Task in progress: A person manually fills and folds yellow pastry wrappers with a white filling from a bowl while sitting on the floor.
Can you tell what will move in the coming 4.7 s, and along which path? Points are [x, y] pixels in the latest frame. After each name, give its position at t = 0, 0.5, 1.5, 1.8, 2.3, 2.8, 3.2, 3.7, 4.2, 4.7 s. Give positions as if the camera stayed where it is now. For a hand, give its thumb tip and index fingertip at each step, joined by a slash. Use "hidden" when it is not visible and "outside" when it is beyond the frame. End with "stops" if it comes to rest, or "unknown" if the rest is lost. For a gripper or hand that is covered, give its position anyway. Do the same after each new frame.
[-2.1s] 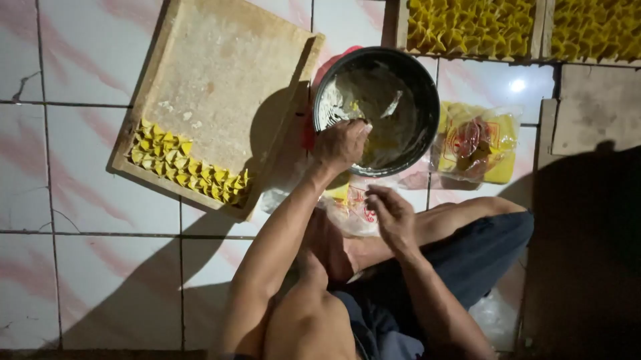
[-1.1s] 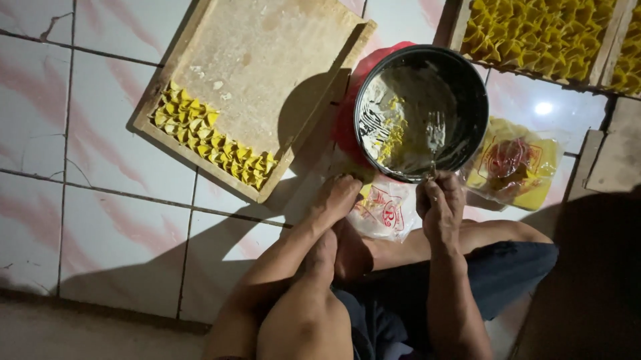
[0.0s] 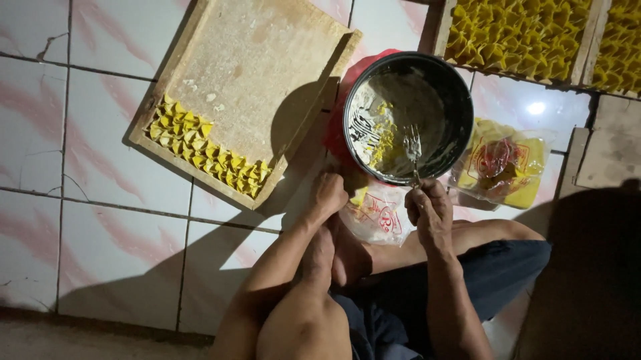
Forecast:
metal fork: [415, 167] [419, 169] [418, 170] [419, 169] [422, 172] [415, 177] [412, 182] [388, 183] stops
yellow pastry wrapper: hidden hidden hidden hidden hidden hidden [342, 184] [362, 203] stops
left hand: [340, 193]/[339, 191] [349, 214]/[342, 189] [355, 190]/[349, 190] [341, 192]/[340, 181] [348, 196]/[347, 195] [348, 201]/[340, 194] [341, 191]/[336, 185] [361, 210]/[356, 203] [355, 208]/[357, 200] [361, 212]/[357, 198]
right hand: [417, 192]/[416, 188] [421, 192]/[419, 188] [419, 195]/[417, 190] [420, 194]/[418, 189] [423, 196]/[420, 192] [417, 200]/[412, 195] [413, 205]/[411, 200] [363, 207]/[369, 206] [370, 207]/[372, 211] [370, 209]/[370, 209]

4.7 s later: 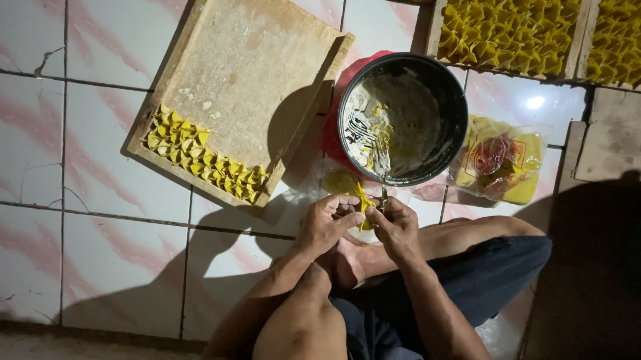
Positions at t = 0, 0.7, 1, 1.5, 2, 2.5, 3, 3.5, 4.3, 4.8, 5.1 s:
metal fork: [384, 184] [378, 183] [381, 184] [383, 187] [385, 186] [418, 172] [426, 155] hidden hidden hidden hidden
yellow pastry wrapper: [362, 202] [358, 200] [359, 203] [357, 206] [306, 196] [306, 190] [345, 191] [362, 198] stops
yellow pastry wrapper: hidden hidden hidden [365, 216] [357, 214] [353, 195] stops
left hand: [359, 212]/[354, 198] [357, 210]/[351, 197] [350, 207]/[349, 196] [351, 210]/[354, 197] [290, 188]/[292, 180] [296, 179]/[298, 176] [341, 184]/[345, 177] [363, 187]/[368, 182] stops
right hand: [368, 208]/[368, 209] [360, 207]/[363, 207] [366, 208]/[369, 214] [367, 209]/[371, 213] [368, 215]/[372, 217] [430, 193]/[426, 182] [442, 171]/[436, 168] [439, 153]/[438, 163] [431, 171]/[430, 179] [438, 151]/[440, 163] [431, 156]/[433, 167]

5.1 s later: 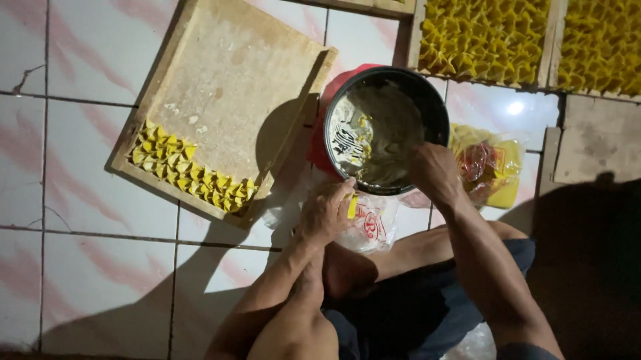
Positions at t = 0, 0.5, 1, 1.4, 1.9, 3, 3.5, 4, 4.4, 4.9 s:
metal fork: hidden hidden [399, 169] [390, 179] [390, 191] [396, 181] [422, 174] [421, 176] [415, 184] [409, 176]
yellow pastry wrapper: [352, 206] [352, 205] [323, 182] [337, 171] [326, 165] [358, 194] [373, 191] [376, 195] [372, 199] [371, 204]
left hand: [349, 198]/[354, 191] [348, 198]/[355, 190] [323, 179]/[327, 174] [321, 159]/[329, 158] [300, 150]/[313, 149] [351, 180]/[357, 179] [368, 202]/[364, 187] [366, 201]/[365, 193] stops
right hand: [416, 162]/[419, 172] [416, 169]/[416, 178] [418, 175]/[407, 167] [410, 200]/[407, 188] [398, 204]/[396, 189] [370, 198]/[385, 203] [388, 190]/[393, 179] [387, 194]/[390, 186] [375, 198]/[383, 191] [377, 202]/[388, 189]

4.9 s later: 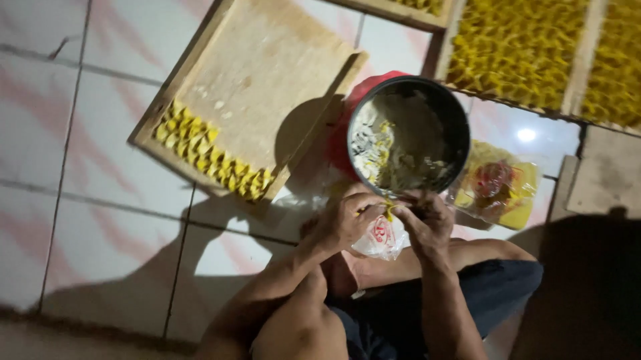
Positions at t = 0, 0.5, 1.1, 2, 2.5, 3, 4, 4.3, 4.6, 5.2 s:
metal fork: [429, 185] [415, 185] [428, 179] [425, 148] [417, 146] [412, 147] [412, 151] [410, 152] [407, 152] [411, 157]
yellow pastry wrapper: [389, 208] [375, 212] [384, 208] [239, 147] [220, 138] [211, 131] [219, 139] stops
left hand: [384, 206]/[385, 201] [370, 208]/[372, 205] [377, 211]/[387, 195] [236, 149]/[243, 148] [221, 140]/[223, 133] [220, 140]/[221, 141] [356, 203]/[354, 207] [357, 209]/[354, 214] [350, 221]/[345, 217] [356, 201]/[352, 195]
right hand: [394, 207]/[407, 196] [391, 207]/[406, 189] [391, 202]/[408, 186] [415, 170]/[429, 153] [410, 169]/[425, 150] [406, 171]/[416, 151] [408, 176]/[419, 152] [407, 174]/[416, 154] [403, 172]/[415, 152] [402, 173]/[406, 168]

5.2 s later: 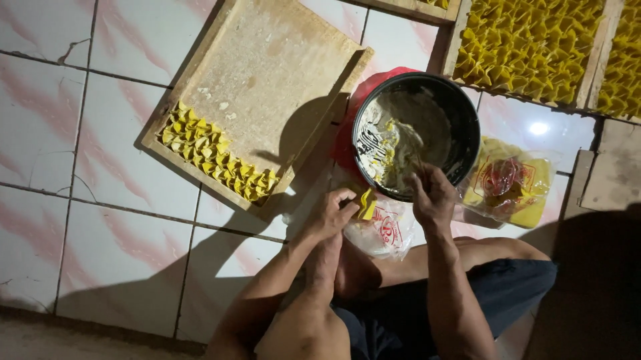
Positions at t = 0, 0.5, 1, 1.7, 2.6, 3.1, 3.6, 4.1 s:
metal fork: [417, 157] [411, 189] [422, 170] [402, 164] [408, 166] [394, 178] [391, 184] [413, 189]
yellow pastry wrapper: [365, 204] [368, 201] [335, 191] [335, 187] [335, 181] [371, 161] [367, 163] [358, 162]
left hand: [361, 202]/[357, 195] [357, 203]/[361, 200] [334, 179]/[337, 180] [327, 175]/[330, 181] [322, 169]/[330, 174] [347, 142]/[367, 145] [345, 146]/[356, 147] [339, 148]/[349, 152]
right hand: [407, 173]/[412, 169] [390, 208]/[405, 211] [429, 204]/[432, 177] [404, 182]/[409, 180] [416, 168]/[408, 162] [403, 203]/[403, 185] [410, 209]/[403, 192] [428, 211]/[422, 200]

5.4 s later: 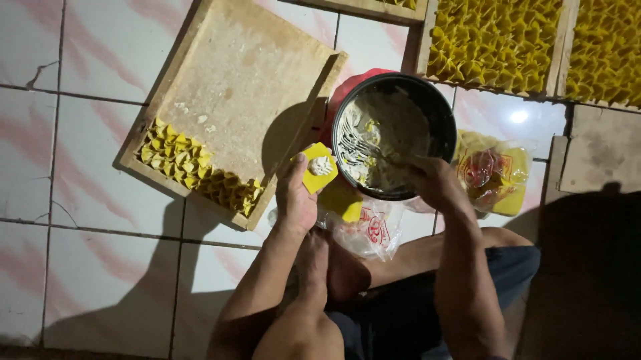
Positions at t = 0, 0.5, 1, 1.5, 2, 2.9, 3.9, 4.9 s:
metal fork: [386, 158] [369, 193] [389, 195] [421, 179] [422, 181] [422, 178] [405, 171] [415, 152]
yellow pastry wrapper: [317, 167] [341, 172] [348, 179] [367, 194] [378, 192] [374, 202] [364, 202] [243, 167]
left hand: [305, 153]/[312, 153] [318, 158]/[329, 156] [331, 162]/[336, 167] [361, 180]/[365, 186] [376, 198]/[373, 194] [369, 204]/[370, 199] [362, 204]/[366, 184] [239, 171]/[242, 168]
right hand: [407, 170]/[401, 168] [379, 212]/[377, 196] [388, 202]/[396, 183] [381, 192]/[386, 183] [382, 193]/[387, 184] [377, 203]/[392, 177] [376, 201]/[392, 168] [398, 170]/[409, 151]

